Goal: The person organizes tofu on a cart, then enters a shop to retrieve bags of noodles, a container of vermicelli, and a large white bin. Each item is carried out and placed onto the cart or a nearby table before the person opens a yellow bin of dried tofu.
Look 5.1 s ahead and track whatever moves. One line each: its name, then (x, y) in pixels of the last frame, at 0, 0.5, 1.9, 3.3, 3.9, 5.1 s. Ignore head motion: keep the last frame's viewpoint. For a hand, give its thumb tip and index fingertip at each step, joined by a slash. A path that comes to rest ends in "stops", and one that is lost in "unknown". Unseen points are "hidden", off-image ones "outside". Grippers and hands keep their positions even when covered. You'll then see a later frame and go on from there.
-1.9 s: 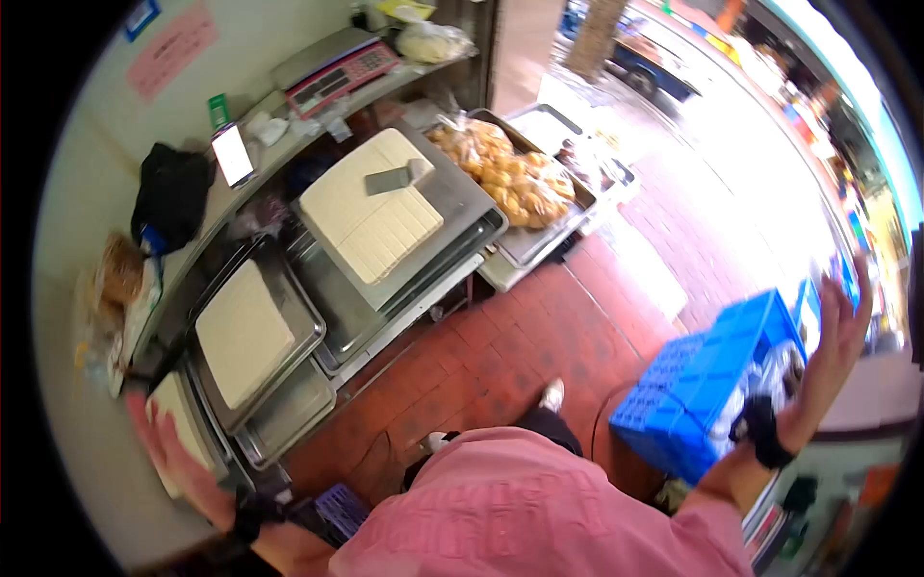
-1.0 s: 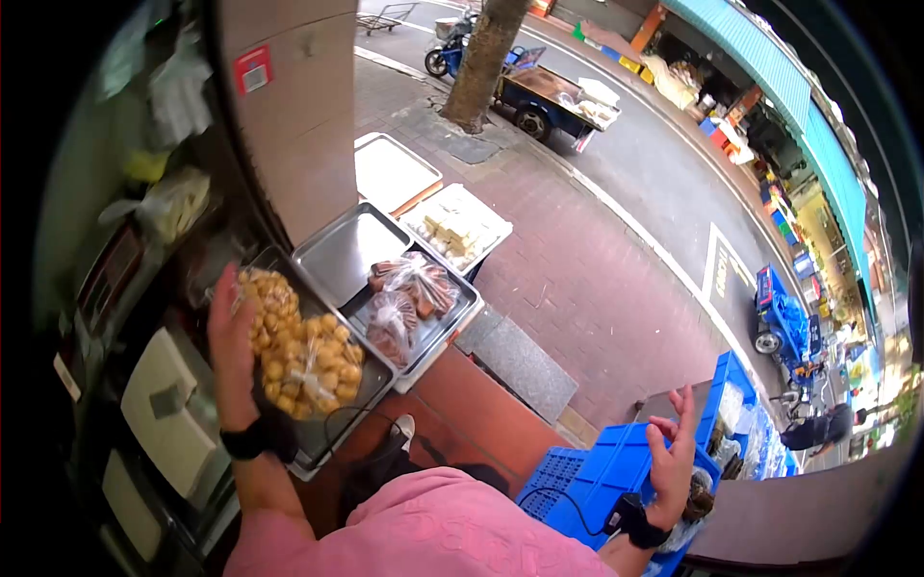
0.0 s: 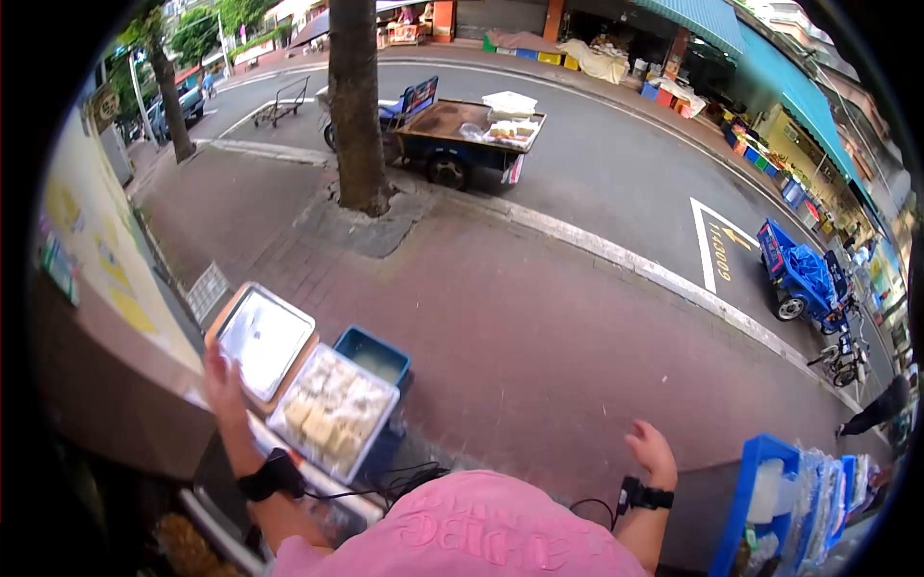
white perforated tray with cloth: (510, 102) (510, 102) (510, 102) (465, 99) (448, 99) (462, 98)
white tray with tofu slab: hidden (510, 112) (510, 112) (473, 105) (461, 103) (461, 105)
white tray with tofu slab: hidden (510, 117) (510, 117) (476, 109) (465, 109) hidden
left hand: (231, 351)/(212, 328) (413, 166)/(404, 156) (446, 91)/(445, 94) (451, 107)/(452, 109) (433, 113)/(434, 115) (435, 122)/(441, 125)
right hand: (629, 434)/(637, 417) (611, 293)/(616, 294) (509, 95)/(509, 100) (471, 103)/(474, 105) (458, 106)/(459, 109) (470, 101)/(476, 108)

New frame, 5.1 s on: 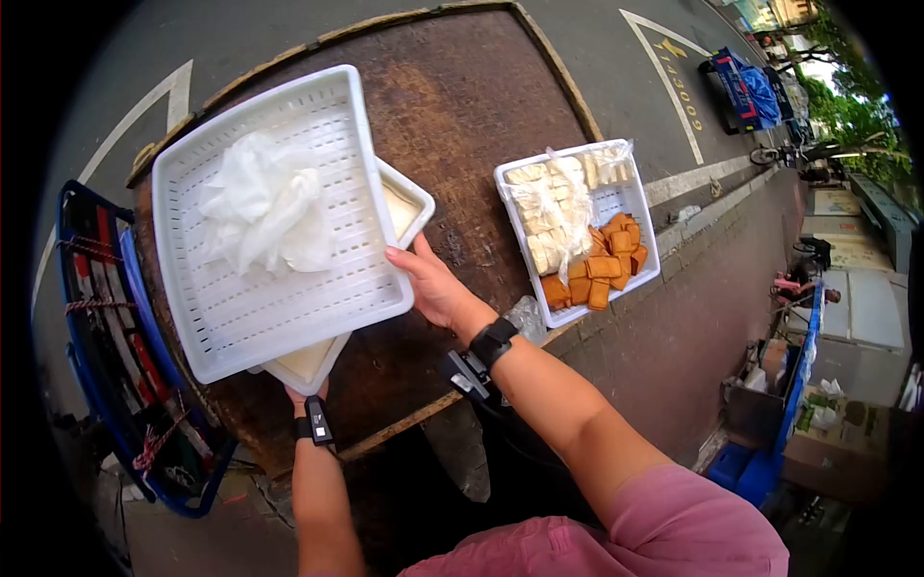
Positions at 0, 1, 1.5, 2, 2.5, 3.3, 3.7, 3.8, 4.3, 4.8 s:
white perforated tray with cloth: (274, 224) (266, 188) stops
white tray with tofu slab: (310, 260) (320, 219) stops
white basket of mixed tofu: (579, 231) (579, 231) (579, 231) (579, 231) (579, 231) (579, 231) (579, 231) (579, 231) (584, 223) (572, 262)
clear bag of white tofu: (606, 167) (606, 167) (606, 167) (606, 167) (606, 167) (587, 173) (577, 166) (573, 170) (566, 184) (566, 184)
clear bag of white tofu: (557, 250) (557, 250) (557, 250) (557, 250) (557, 250) (548, 256) (602, 206) (585, 208) (569, 222) (569, 222)
brown tofu squares: (599, 265) (626, 251) (618, 253) (616, 255) (635, 245) stops
left hand: (277, 355)/(289, 331) (595, 304)/(584, 287) (606, 289)/(601, 267) (588, 292)/(585, 262) (581, 294)/(576, 279) (602, 247)/(602, 239) (642, 197)/(643, 191) (631, 201)/(631, 195) (519, 279)/(497, 265) (518, 337)/(507, 318)
right hand: (390, 247)/(407, 215) (639, 240)/(635, 233) (624, 242)/(642, 217) (625, 238)/(630, 210) (648, 187)/(651, 169) (631, 162)/(628, 158) (621, 149)/(617, 145) (625, 161)/(620, 158) (651, 247)/(645, 244) (643, 279)/(639, 276)

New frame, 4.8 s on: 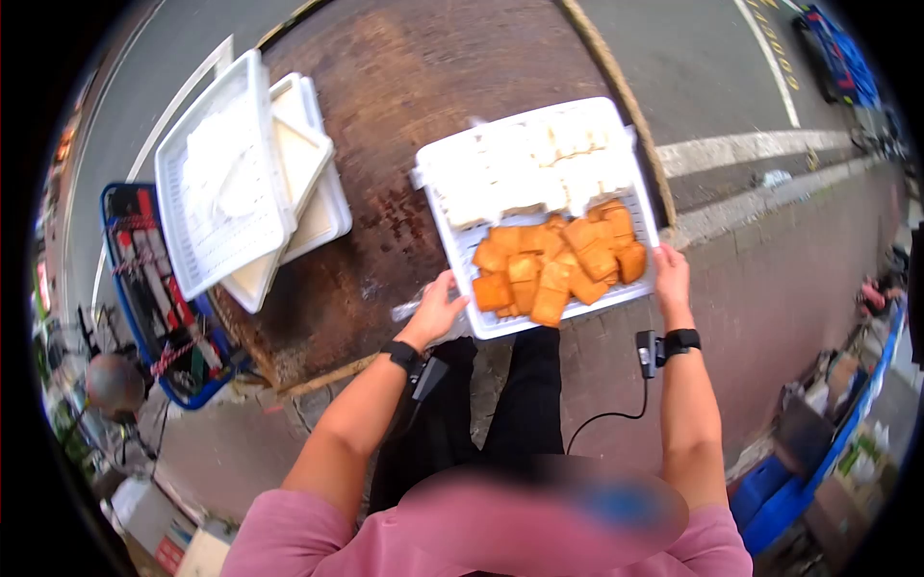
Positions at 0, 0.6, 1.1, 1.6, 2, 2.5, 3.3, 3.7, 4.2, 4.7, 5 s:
white basket of mixed tofu: (537, 213) (601, 328) hidden hidden hidden hidden hidden hidden hidden hidden hidden
white slatted plastic crate: hidden (481, 576) (481, 576) (481, 576) (481, 576) (481, 576) (481, 576) (481, 576) outside outside outside
left hand: (465, 295)/(459, 273) (480, 416)/(481, 373) (670, 569)/(675, 560) (681, 552)/(684, 547) outside/(627, 573) (609, 569)/(616, 568) (615, 571)/(617, 565) (609, 574)/(615, 570) outside (643, 552)/(644, 547) (673, 529)/(674, 524)
right hand: (655, 246)/(655, 241) (628, 488)/(628, 483) (512, 564)/(508, 560) (532, 562)/(529, 558) outside outside outside outside outside outside/(530, 576) (621, 572)/(624, 568)

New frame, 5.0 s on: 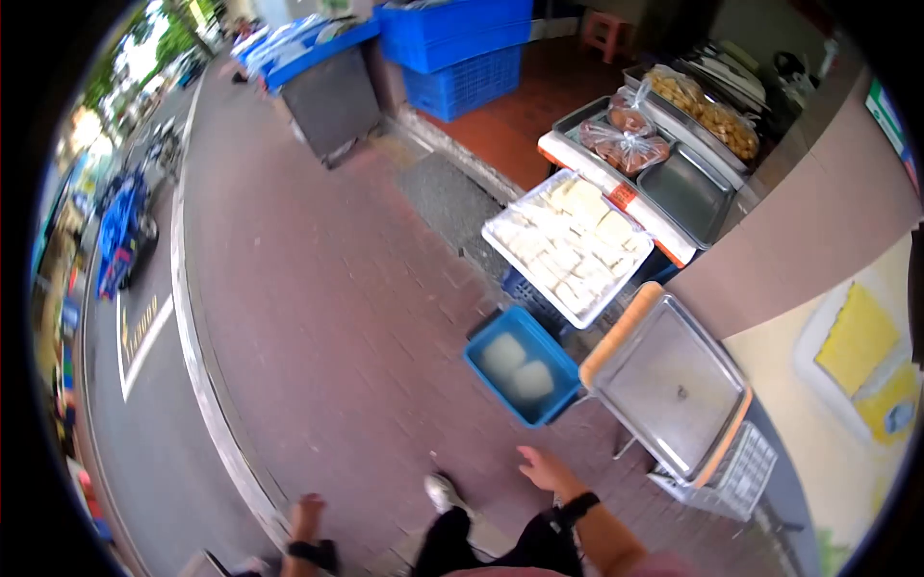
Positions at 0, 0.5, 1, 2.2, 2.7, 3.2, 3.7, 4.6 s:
left hand: (324, 499)/(323, 495) (299, 254)/(305, 247) (358, 122)/(361, 125) outside outside outside outside outside
right hand: (524, 463)/(523, 446) (416, 184)/(415, 178) (511, 43)/(512, 43) (664, 29)/(666, 33) (679, 15)/(681, 17) (683, 17)/(684, 19) (684, 18)/(684, 21) (699, 5)/(700, 6)

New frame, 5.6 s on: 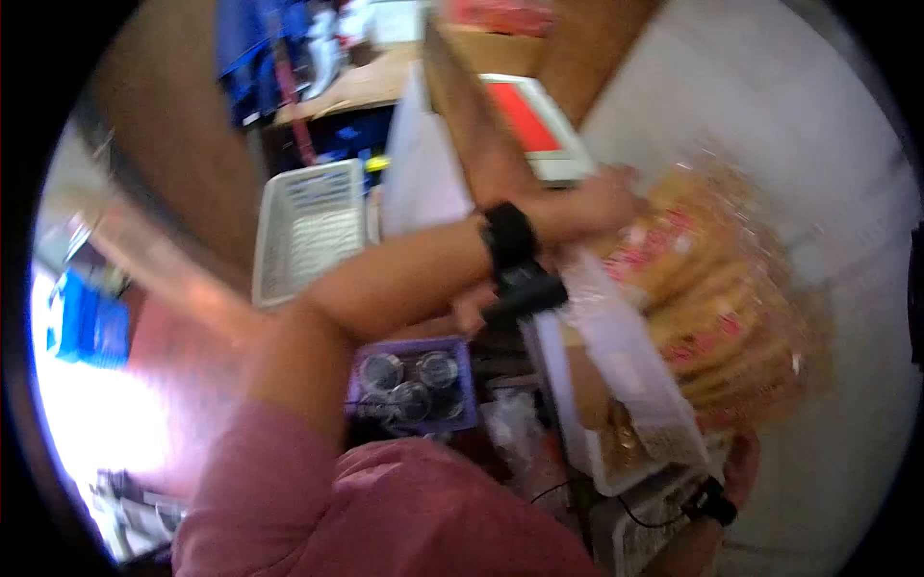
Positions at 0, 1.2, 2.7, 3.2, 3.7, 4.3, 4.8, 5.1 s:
white basket of bagged yellow noodles: (693, 317) (465, 506) (151, 431) hidden hidden hidden hidden hidden
left hand: (629, 230)/(641, 208) (376, 383)/(415, 396) (122, 281)/(134, 296) unknown
right hand: (743, 432)/(740, 420) (479, 571)/(506, 564) (116, 495)/(129, 498) unknown

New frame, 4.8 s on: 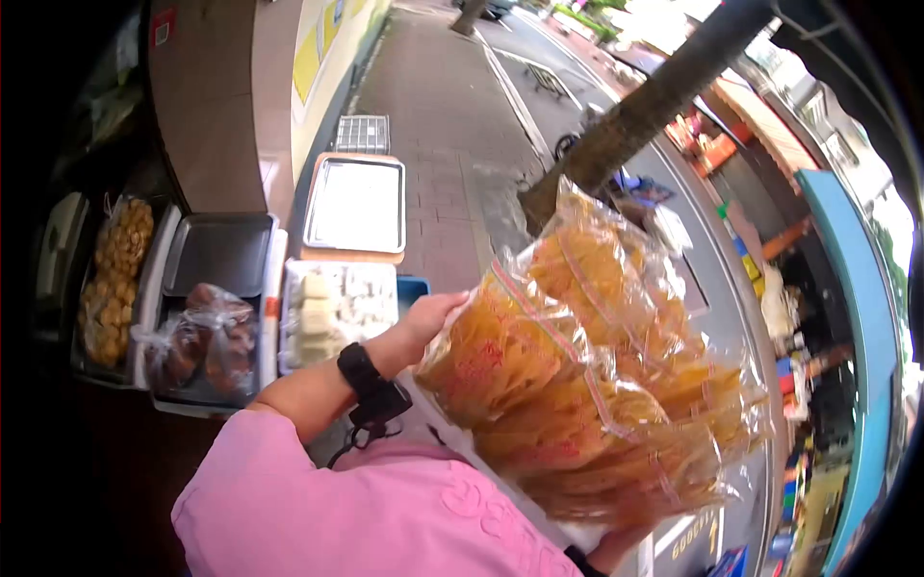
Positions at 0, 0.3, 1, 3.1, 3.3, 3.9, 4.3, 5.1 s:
white basket of bagged yellow noodles: (585, 368) (594, 263) (546, 124) (355, 106) (355, 106) (355, 106) (355, 106) hidden
left hand: (466, 288)/(479, 301) (507, 248)/(515, 254) (494, 125)/(495, 132) (539, 204)/(536, 212) (562, 204)/(558, 216) (651, 327)/(650, 326) outside unknown
right hand: (667, 482)/(663, 463) (668, 316)/(660, 308) (600, 141)/(591, 140) (439, 142)/(437, 145) (454, 165)/(450, 168) (530, 405)/(523, 415) (376, 471)/(370, 469) (159, 444)/(166, 440)

